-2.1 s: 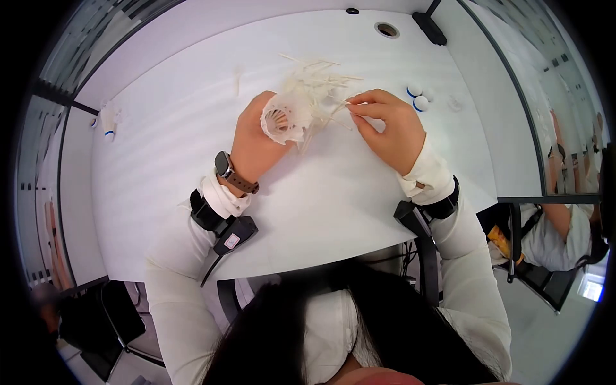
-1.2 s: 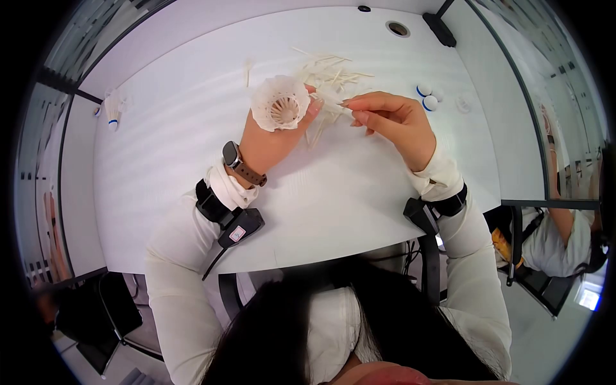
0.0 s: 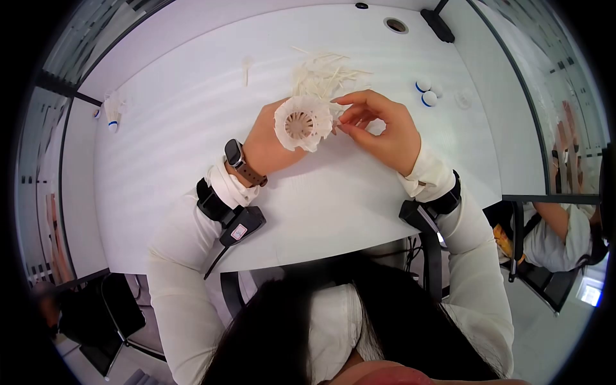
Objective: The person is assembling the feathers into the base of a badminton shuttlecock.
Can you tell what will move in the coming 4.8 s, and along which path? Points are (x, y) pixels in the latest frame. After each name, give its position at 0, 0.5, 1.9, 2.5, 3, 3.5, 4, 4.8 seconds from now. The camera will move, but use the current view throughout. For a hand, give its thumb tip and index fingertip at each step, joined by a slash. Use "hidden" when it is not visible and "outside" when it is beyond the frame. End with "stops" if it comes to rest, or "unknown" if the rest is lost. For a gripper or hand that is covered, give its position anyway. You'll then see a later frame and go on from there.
white feather shuttlecock: (302, 123) (301, 120) (303, 116) (303, 116) (305, 117) (308, 119) (315, 106) (318, 115)
single white feather: (340, 112) (352, 101) (349, 96) (350, 98) (352, 99) (359, 97) (363, 101) (357, 114)
left hand: (326, 132)/(322, 122) (330, 125)/(322, 120) (323, 121)/(315, 114) (323, 123)/(316, 114) (324, 124)/(316, 115) (331, 133)/(320, 116) (321, 128)/(317, 92) (323, 134)/(320, 101)
right hand: (348, 128)/(338, 102) (355, 108)/(352, 96) (364, 100)/(351, 90) (361, 97)/(349, 97) (359, 105)/(347, 103) (367, 94)/(355, 98) (371, 109)/(363, 95) (360, 121)/(348, 107)

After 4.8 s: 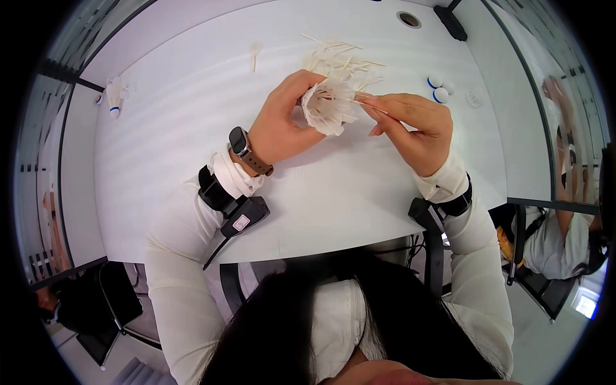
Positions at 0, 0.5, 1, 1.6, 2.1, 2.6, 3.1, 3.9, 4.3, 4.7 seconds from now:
white feather shuttlecock: (329, 105) (328, 105) (329, 105) (328, 107) (331, 112) (333, 114) (334, 118) (332, 114) (332, 117) (332, 120)
single white feather: (371, 106) (366, 105) (364, 104) (362, 105) (352, 108) (354, 113) (350, 119) (356, 112) (350, 113) (349, 115)
left hand: (333, 125)/(332, 90) (330, 125)/(333, 89) (330, 124)/(333, 89) (330, 123)/(331, 87) (332, 128)/(335, 93) (335, 130)/(339, 96) (334, 131)/(342, 97) (334, 128)/(336, 94) (333, 130)/(338, 96) (335, 131)/(346, 97)
right hand: (374, 113)/(362, 97) (371, 115)/(361, 100) (370, 112)/(368, 104) (367, 114)/(365, 108) (363, 116)/(363, 110) (362, 119)/(365, 116) (358, 128)/(363, 118) (364, 118)/(359, 113) (359, 119)/(360, 120) (356, 121)/(358, 120)

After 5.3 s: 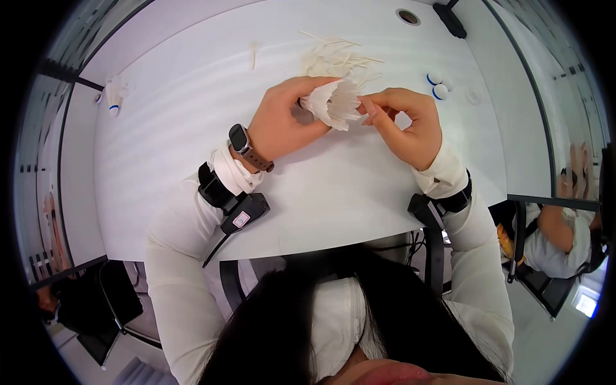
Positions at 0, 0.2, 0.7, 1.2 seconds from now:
white feather shuttlecock: (332, 104) (331, 102) (328, 91) (323, 86)
right hand: (369, 110)/(361, 104) (368, 113)/(359, 105) (382, 103)/(370, 91) (396, 130)/(390, 135)

